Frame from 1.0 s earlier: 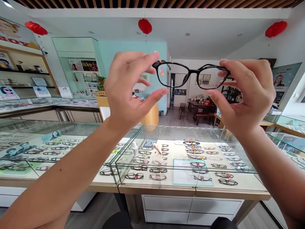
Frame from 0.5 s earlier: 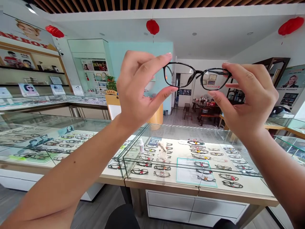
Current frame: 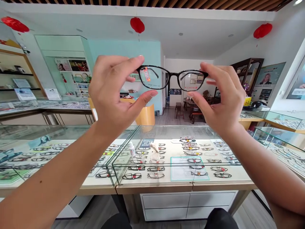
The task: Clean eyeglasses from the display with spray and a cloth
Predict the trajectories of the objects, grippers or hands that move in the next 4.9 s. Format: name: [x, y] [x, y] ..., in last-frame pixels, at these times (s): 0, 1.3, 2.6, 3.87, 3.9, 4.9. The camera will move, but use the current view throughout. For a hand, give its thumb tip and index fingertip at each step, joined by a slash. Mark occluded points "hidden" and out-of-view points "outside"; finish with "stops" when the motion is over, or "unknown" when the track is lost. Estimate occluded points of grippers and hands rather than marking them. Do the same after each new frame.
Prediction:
black full-rim eyeglasses: [173, 78] [177, 170] [176, 187] [179, 201] [179, 199] [192, 156]
cream cleaning cloth: [154, 153] [154, 153] [154, 153] [154, 153] [154, 153] [151, 143]
left hand: [158, 104]/[141, 62] [168, 178]/[165, 165] [168, 197]/[168, 179] [179, 183]/[190, 191] [180, 180]/[190, 188] [161, 153]/[157, 151]
right hand: [191, 94]/[197, 65] [185, 178]/[189, 166] [183, 189]/[180, 182] [184, 194]/[181, 194] [186, 190]/[183, 190] [195, 155]/[195, 156]

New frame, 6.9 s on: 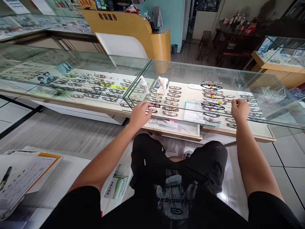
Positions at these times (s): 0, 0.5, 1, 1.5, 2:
sliding glass panel: [169, 111] [167, 110] [164, 118] [164, 120] [163, 123]
thin reddish eyeglasses: [212, 83] [212, 83] [211, 83] [210, 70] [169, 126]
left hand: [151, 110]/[153, 108] [147, 110]/[148, 101] [144, 118]/[144, 104] [143, 123]/[145, 111] [143, 126]/[143, 114]
right hand: [234, 100]/[233, 104] [231, 90]/[231, 92] [213, 81]/[214, 82] [213, 71]/[214, 72] [175, 125]/[174, 126]

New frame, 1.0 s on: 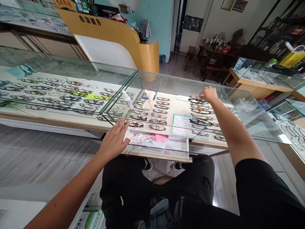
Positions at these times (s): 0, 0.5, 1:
sliding glass panel: [151, 135] [151, 138] [150, 142]
thin reddish eyeglasses: [198, 98] [197, 88] [156, 146]
left hand: [127, 137]/[128, 121] [125, 144]/[128, 129] [125, 149]/[127, 133]
right hand: [200, 96]/[201, 96] [199, 88]/[200, 89] [163, 145]/[162, 145]

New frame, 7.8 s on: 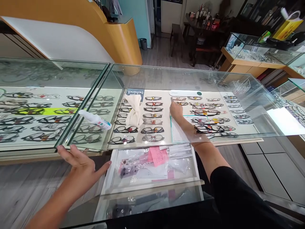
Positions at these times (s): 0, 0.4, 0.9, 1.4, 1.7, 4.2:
thin brown eyeglasses: [202, 107] [202, 107] [202, 107] [203, 104] [201, 100] [180, 113]
left hand: [111, 161]/[68, 147] [108, 156]/[74, 142] [107, 153]/[77, 140] [105, 154]/[75, 140] [106, 155]/[76, 140] [110, 157]/[77, 141]
right hand: [173, 106]/[173, 99] [154, 149]/[154, 146] [194, 110]/[192, 109] [204, 103]/[202, 102] [205, 97]/[204, 96] [164, 147]/[163, 144]

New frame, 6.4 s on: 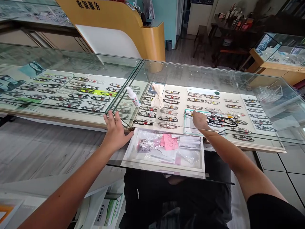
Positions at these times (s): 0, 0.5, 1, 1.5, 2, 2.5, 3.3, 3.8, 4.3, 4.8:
thin purple eyeglasses: [223, 116] [223, 116] [223, 116] [223, 116] [223, 116] [221, 113] [193, 129] [194, 125] [196, 120] [196, 121]
right hand: [195, 117]/[194, 115] [198, 115]/[196, 114] [197, 116]/[196, 115] [188, 133]/[188, 133] [225, 111]/[226, 114] [226, 111]/[225, 111] [196, 129]/[196, 130] unknown

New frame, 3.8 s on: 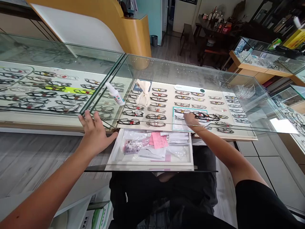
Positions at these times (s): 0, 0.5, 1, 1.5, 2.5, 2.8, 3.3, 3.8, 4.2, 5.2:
black full-rim eyeglasses: [207, 117] [207, 117] [207, 117] [204, 117] [183, 132] [185, 125] stops
cream cleaning cloth: [143, 92] [143, 92] [143, 92] [143, 92] [143, 92] [143, 92] [143, 92] [143, 92] [143, 92] [128, 55]
left hand: [119, 131]/[95, 113] [119, 131]/[95, 113] [118, 130]/[95, 113] [117, 128]/[96, 112] [118, 130]/[95, 112] [119, 131]/[96, 113] [118, 130]/[96, 113] [114, 130]/[97, 112] [138, 119]/[135, 114] [122, 44]/[125, 50]

